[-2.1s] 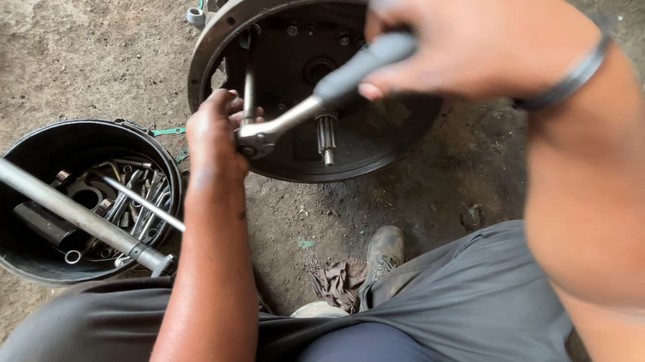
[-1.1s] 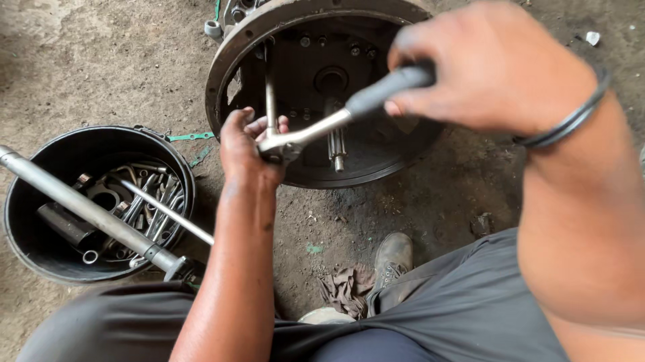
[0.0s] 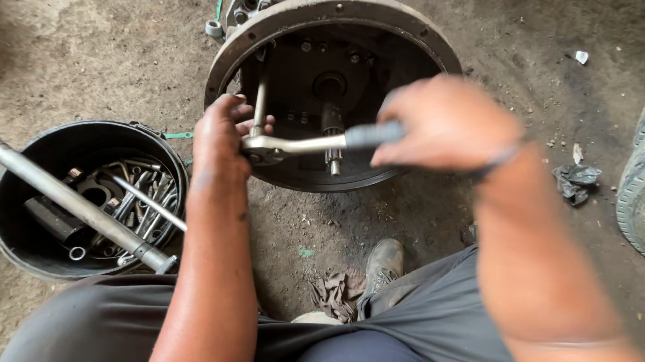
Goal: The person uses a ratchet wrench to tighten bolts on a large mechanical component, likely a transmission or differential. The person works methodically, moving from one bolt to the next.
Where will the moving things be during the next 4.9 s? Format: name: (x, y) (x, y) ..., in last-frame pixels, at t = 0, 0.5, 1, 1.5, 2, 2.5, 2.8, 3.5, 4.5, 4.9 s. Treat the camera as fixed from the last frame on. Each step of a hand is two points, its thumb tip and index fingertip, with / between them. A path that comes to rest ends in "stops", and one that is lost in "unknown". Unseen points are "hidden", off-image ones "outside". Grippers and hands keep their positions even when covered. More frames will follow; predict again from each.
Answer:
ratchet wrench with extension bar: (294, 147) (283, 165) (262, 174) (284, 154) (286, 159) (277, 163) (272, 170) (255, 163) (380, 170) (386, 171)
left hand: (235, 95)/(246, 101) (259, 97)/(259, 102) (258, 114)/(263, 123) (249, 97)/(259, 108) (255, 115)/(267, 113) (255, 111)/(267, 110) (257, 112)/(267, 112) (249, 106)/(257, 110) (352, 117)/(363, 124) (352, 124)/(367, 129)
right hand: (388, 159)/(396, 132) (313, 205)/(321, 201) (272, 209)/(279, 214) (356, 205)/(378, 188) (359, 183)/(365, 173) (336, 189)/(349, 185) (323, 198)/(321, 187) (280, 193)/(285, 188) (464, 205)/(468, 190) (482, 179)/(494, 168)

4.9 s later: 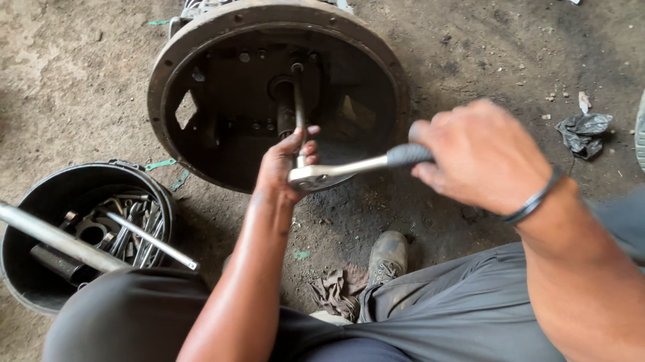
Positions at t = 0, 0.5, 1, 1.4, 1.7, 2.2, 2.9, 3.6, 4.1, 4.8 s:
ratchet wrench with extension bar: (331, 172) (325, 179) (331, 171) (316, 179) (325, 170) (319, 178) (319, 176) (316, 174) (320, 177) (314, 179)
left hand: (298, 130)/(314, 132) (312, 123)/(322, 126) (310, 120)/(319, 127) (309, 117)/(317, 121) (312, 118)/(318, 120) (307, 113)/(309, 119) (302, 110)/(307, 117) (291, 106)/(299, 109) (301, 108)/(303, 97) (294, 100)/(314, 103)
right hand: (417, 167)/(427, 153) (307, 224)/(312, 220) (360, 167)/(369, 160) (299, 205)/(313, 202) (343, 185)/(351, 159) (315, 209)/(328, 204) (325, 206)/(343, 189) (343, 199)/(359, 176) (293, 196)/(298, 189) (295, 206)/(309, 196)

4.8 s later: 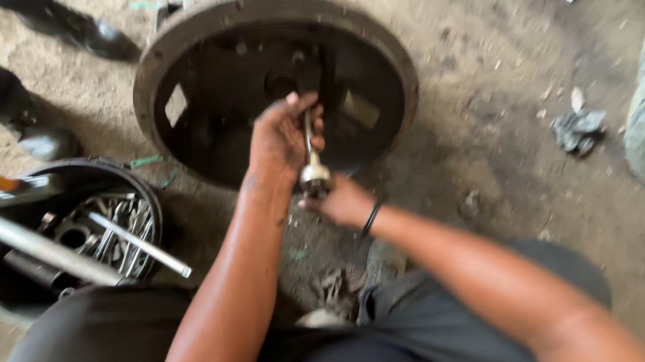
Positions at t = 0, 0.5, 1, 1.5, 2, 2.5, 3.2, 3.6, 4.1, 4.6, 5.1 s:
ratchet wrench with extension bar: (315, 180) (326, 176) (336, 162) (324, 171) (319, 182) (325, 174) (316, 175) (308, 175) (320, 173) (316, 172) (311, 180)
left hand: (292, 97)/(313, 99) (287, 99)/(312, 93) (294, 99)/(318, 91) (284, 98)/(312, 92) (282, 103)/(308, 95) (281, 98)/(310, 91) (263, 98)/(297, 90) (259, 97)/(293, 90) (263, 97)/(297, 94) (270, 95)/(301, 91) (258, 104)/(291, 95)
right hand: (295, 209)/(310, 197) (324, 190)/(337, 178) (353, 168)/(360, 140) (348, 194)/(361, 170) (296, 201)/(300, 193) (336, 183)/(352, 172) (331, 189)/(341, 171) (293, 196)/(307, 188) (299, 191)/(323, 177) (309, 199)/(329, 159) (325, 150)/(311, 175)

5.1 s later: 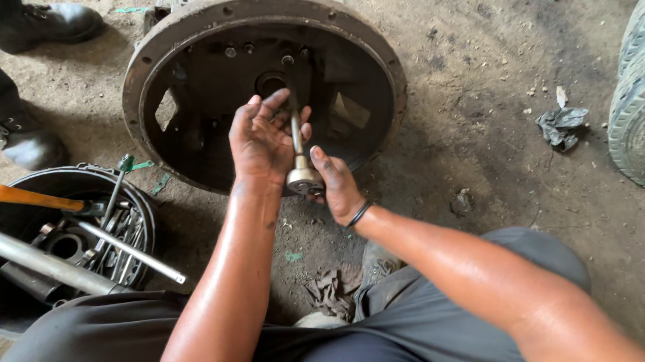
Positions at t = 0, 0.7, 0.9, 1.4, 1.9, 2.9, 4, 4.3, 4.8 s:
ratchet wrench with extension bar: (304, 180) (316, 168) (318, 173) (305, 173) (336, 174) (334, 173) (334, 174) (309, 181) (323, 175)
left hand: (251, 104)/(285, 96) (278, 121)/(309, 120) (291, 122)/(304, 119) (287, 120)/(296, 115) (307, 124)/(311, 113) (295, 120)/(300, 100) (314, 134)/(325, 136) (302, 134)/(307, 137) (296, 129)/(314, 130)
right hand: (319, 150)/(304, 176) (287, 166)/(310, 149) (325, 142)/(308, 153) (299, 160)/(316, 173) (370, 181)/(377, 159) (360, 179)/(379, 166) (353, 200)/(367, 175) (304, 201)/(316, 205) (355, 192)/(370, 165)

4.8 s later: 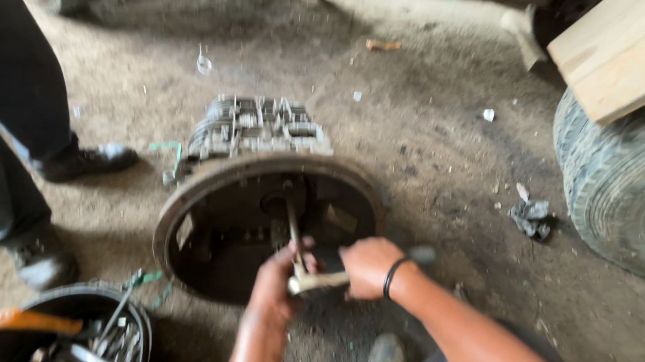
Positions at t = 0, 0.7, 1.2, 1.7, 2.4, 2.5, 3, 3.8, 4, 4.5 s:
ratchet wrench with extension bar: (316, 283) (318, 273) (309, 294) (315, 281) (316, 282) (314, 284) (305, 290) (297, 291) (311, 282) (312, 285)
left hand: (293, 244)/(308, 243) (295, 238)/(311, 239) (297, 251)/(306, 252) (289, 240)/(305, 238) (293, 254)/(300, 231) (294, 249)/(301, 229) (289, 244)/(294, 230) (283, 245)/(297, 238) (290, 243)/(308, 234) (292, 230)/(301, 234)
right hand: (346, 298)/(356, 271) (358, 283)/(363, 250) (293, 317)/(294, 306) (357, 286)/(357, 248) (357, 287)/(368, 265) (354, 291)/(370, 270) (321, 319)/(329, 302) (302, 314)/(323, 308) (344, 296)/(345, 257) (288, 321)/(296, 323)

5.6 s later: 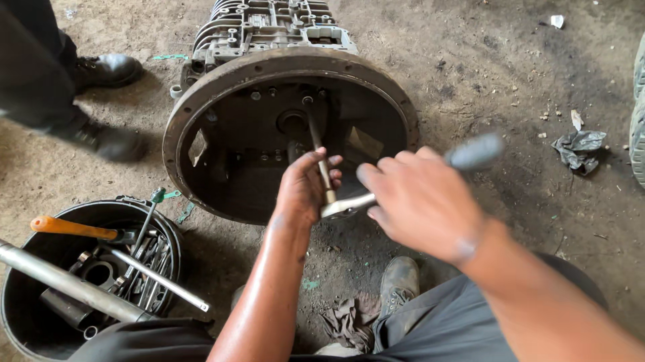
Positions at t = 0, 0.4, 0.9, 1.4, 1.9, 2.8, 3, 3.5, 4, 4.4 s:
ratchet wrench with extension bar: (348, 205) (322, 212) (340, 207) (343, 200) (331, 206) (351, 198) (343, 209) (349, 200) (339, 204) (341, 210)
left hand: (319, 151)/(325, 152) (316, 159)/(323, 160) (325, 158)/(332, 150) (312, 149)/(327, 146) (313, 152)/(321, 150) (315, 144)/(322, 147) (318, 149)/(323, 149) (308, 141)/(318, 142) (305, 146)/(328, 134) (315, 146)/(332, 138)
right hand: (373, 214)/(377, 185) (318, 238)/(326, 227) (344, 227)/(352, 219) (389, 215)/(406, 184) (347, 244)/(359, 228) (380, 199)/(387, 165) (334, 231)/(338, 221) (380, 204)/(388, 175) (373, 226)/(384, 205) (321, 224)/(323, 225)

